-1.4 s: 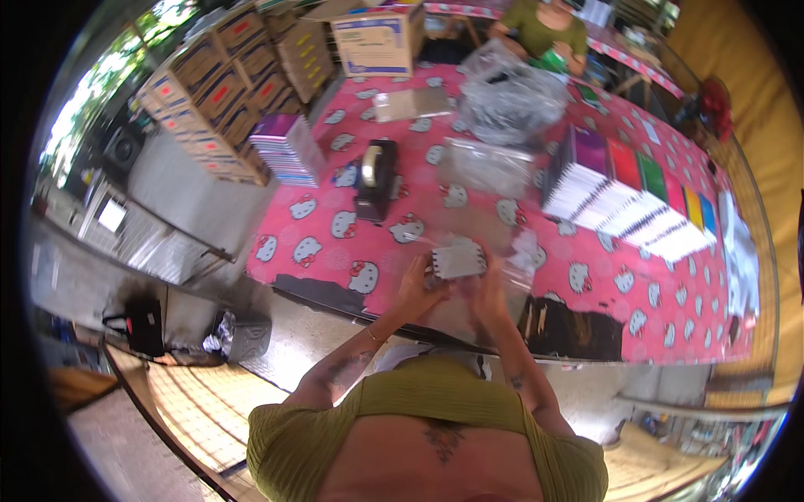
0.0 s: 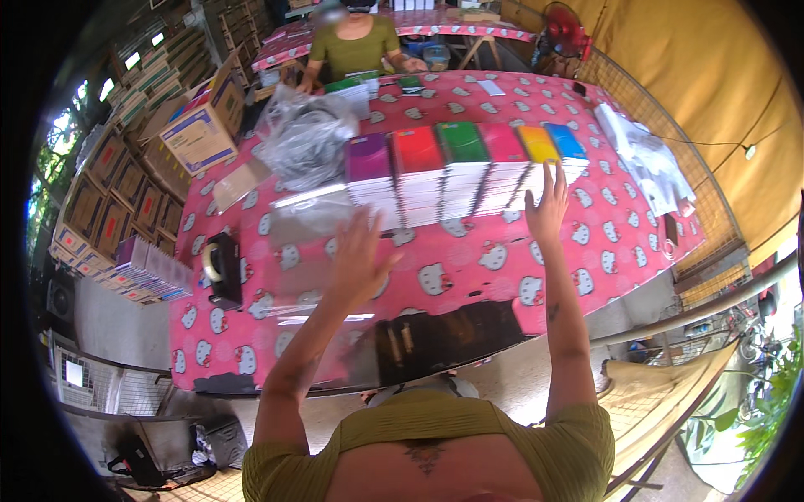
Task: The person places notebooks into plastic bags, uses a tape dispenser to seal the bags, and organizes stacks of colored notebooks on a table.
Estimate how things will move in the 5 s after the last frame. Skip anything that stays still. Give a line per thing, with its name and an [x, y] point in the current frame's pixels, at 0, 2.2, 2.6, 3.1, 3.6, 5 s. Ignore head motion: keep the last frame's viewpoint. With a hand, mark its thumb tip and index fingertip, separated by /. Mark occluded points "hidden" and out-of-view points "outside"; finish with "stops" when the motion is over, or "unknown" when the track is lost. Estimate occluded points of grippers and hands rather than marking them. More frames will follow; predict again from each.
bundle of assorted spiral notebooks: hidden [487, 268] [487, 268] [487, 268] [487, 268] [470, 267]
red spiral notebook: [416, 149] [445, 173] [471, 276] [471, 276] [471, 276] hidden
green spiral notebook: [462, 142] [495, 189] [497, 278] hidden hidden hidden
yellow spiral notebook: [539, 143] [539, 143] [539, 143] [497, 255] [499, 263] [486, 245]
pink spiral notebook: hidden [501, 123] [501, 123] [519, 130] [476, 265] hidden
purple spiral notebook: [368, 158] [368, 158] [368, 158] [368, 158] [371, 126] [463, 266]
left hand: [397, 255]/[379, 213] [434, 162]/[424, 150] [492, 198]/[486, 188] [507, 163]/[514, 151] [412, 153]/[401, 146] [450, 268]/[444, 255]
right hand: [533, 194]/[547, 163] [511, 199]/[507, 183] [519, 189]/[521, 165] [495, 267]/[496, 256] [502, 217]/[499, 206] [470, 259]/[474, 254]

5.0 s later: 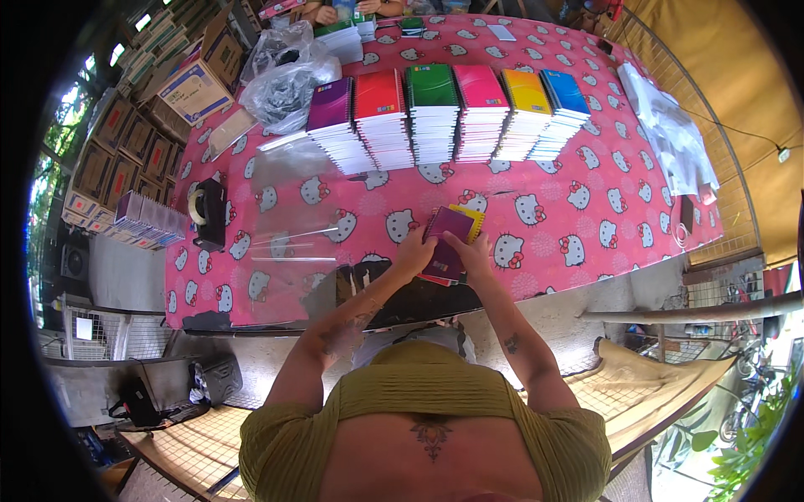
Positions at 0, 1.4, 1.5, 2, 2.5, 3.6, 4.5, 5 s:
bundle of assorted spiral notebooks: [450, 242] [408, 272] [409, 273] [384, 274] [282, 286] [294, 290] [293, 287] [282, 276]
clear plastic bag: hidden hidden hidden hidden [300, 164] [283, 169] [293, 175] [279, 222]
left hand: [432, 242]/[429, 227] [401, 292]/[398, 245] [397, 287]/[391, 233] [388, 290]/[373, 246] [273, 279]/[275, 275] [283, 282]/[288, 284] [281, 279]/[287, 282] [269, 271]/[276, 276]
right hand: [454, 234]/[462, 229] [397, 289]/[423, 255] [399, 289]/[422, 257] [383, 286]/[392, 247] [318, 189]/[320, 174] [308, 192]/[306, 178] [316, 205]/[317, 194] [300, 210]/[290, 188]

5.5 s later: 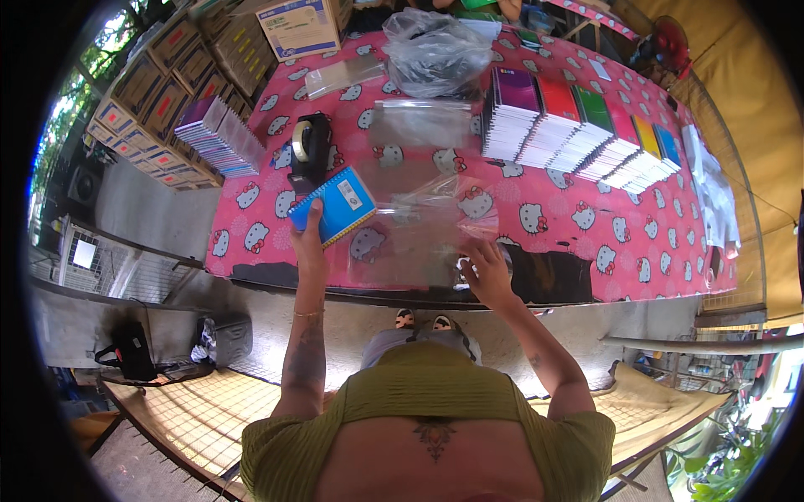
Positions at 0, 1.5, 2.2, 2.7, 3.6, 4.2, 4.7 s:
bundle of assorted spiral notebooks: [333, 207] [454, 240] stops
clear plastic bag: [440, 238] [444, 258] [452, 233] [462, 243] [449, 239] stops
left hand: [319, 205]/[321, 207] [405, 275]/[406, 267] [468, 190]/[467, 184] [453, 227]/[458, 222] [419, 241]/[417, 215] [297, 173]/[299, 169] [337, 194]/[334, 197]
right hand: [453, 280]/[451, 258] [480, 296]/[479, 290] [430, 276]/[441, 246] [431, 273]/[441, 245] [462, 261]/[465, 239] [465, 262]/[466, 244] [462, 262]/[465, 247]

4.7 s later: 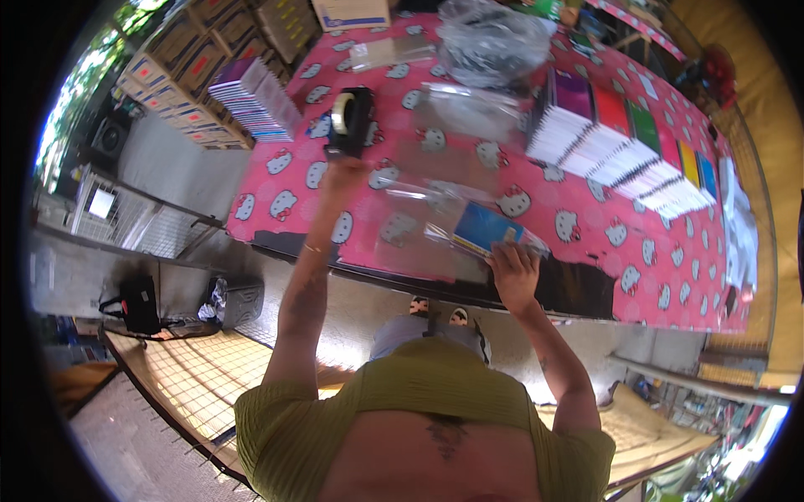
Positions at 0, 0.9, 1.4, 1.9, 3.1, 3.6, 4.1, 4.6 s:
bundle of assorted spiral notebooks: [487, 232] [494, 231] [480, 224] [473, 234] [478, 234] [477, 233] [477, 231] [473, 223]
clear plastic bag: [485, 233] [494, 231] [480, 221] [473, 227] [479, 229] [478, 229] [481, 224] [473, 220]
left hand: [369, 173]/[365, 176] [482, 244]/[488, 227] [337, 149]/[326, 139] [323, 160]/[322, 160] [499, 205]/[500, 163] [471, 233]/[485, 209] [481, 218]/[482, 194] [325, 143]/[318, 141]
right hand: [489, 259]/[494, 244] [520, 191]/[504, 203] [509, 243]/[512, 224] [465, 239]/[472, 209] [487, 247]/[489, 225] [492, 237]/[492, 211] [491, 224]/[505, 198] [491, 216]/[499, 198]

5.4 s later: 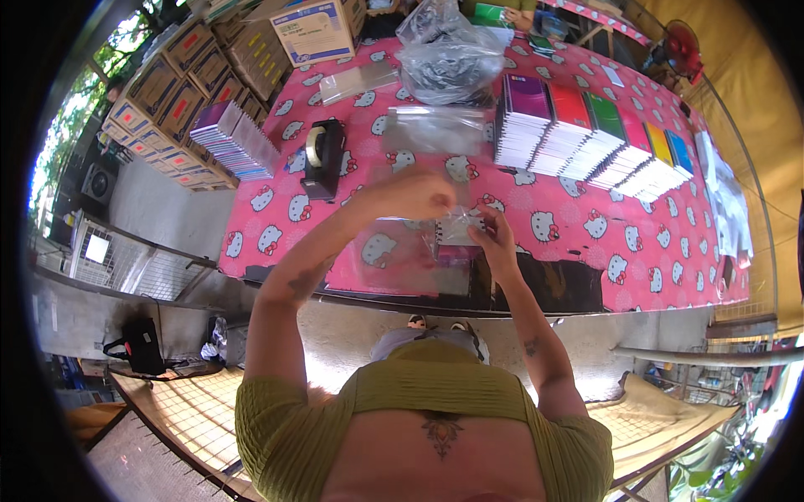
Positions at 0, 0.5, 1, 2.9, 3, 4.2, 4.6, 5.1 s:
left hand: [448, 209]/[443, 201] [458, 205]/[453, 202] [444, 254]/[428, 215] [437, 224]/[443, 219] [438, 224]/[444, 219] [446, 247]/[453, 227] [447, 223]/[439, 197] [310, 171]/[310, 171]
right hand: [471, 229]/[479, 210] [483, 236]/[489, 225] [486, 245]/[468, 228] [494, 231]/[503, 205] [494, 242]/[505, 215] [458, 245]/[458, 218] [458, 233]/[462, 208] [458, 222]/[462, 207]

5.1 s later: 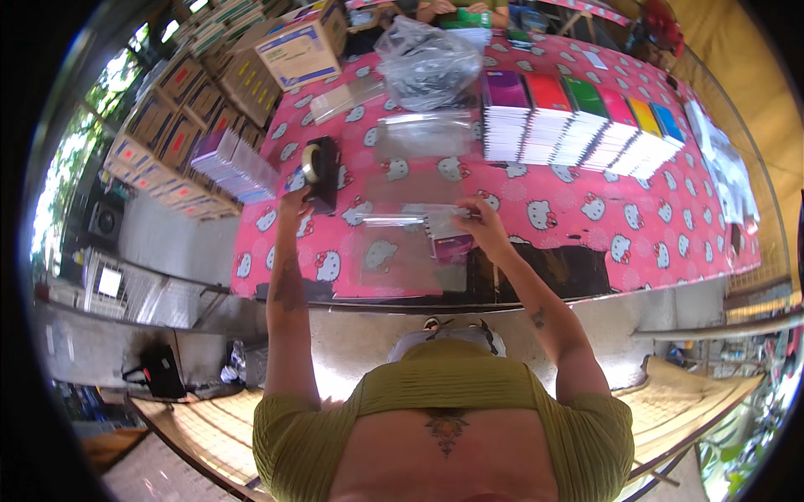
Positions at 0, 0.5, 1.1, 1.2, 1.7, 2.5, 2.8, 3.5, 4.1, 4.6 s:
bundle of assorted spiral notebooks: [450, 233] [457, 234] [453, 231] [449, 227] [201, 141] [213, 136] stops
clear plastic bag: [450, 231] [457, 231] [453, 231] [449, 227] [201, 141] [213, 136] stops
blue spiral notebook: hidden hidden [667, 122] [667, 122] [667, 122] [667, 122] [667, 122] [670, 170] [617, 243] [617, 243]
left hand: [310, 188]/[311, 188] [351, 183]/[347, 182] [439, 198]/[442, 205] [426, 233]/[422, 215] [193, 144]/[191, 168] [377, 155]/[372, 136] [607, 185]/[611, 160] [661, 165]/[659, 158] [541, 122]/[544, 87] [545, 107]/[545, 93]
right hand: [455, 220]/[458, 205] [463, 223]/[467, 205] [463, 221]/[471, 195] [459, 239]/[471, 206] [541, 427]/[506, 439] [551, 230]/[550, 227] [660, 163]/[680, 145] [689, 186]/[691, 175] [575, 122]/[579, 97] [563, 104]/[557, 94]

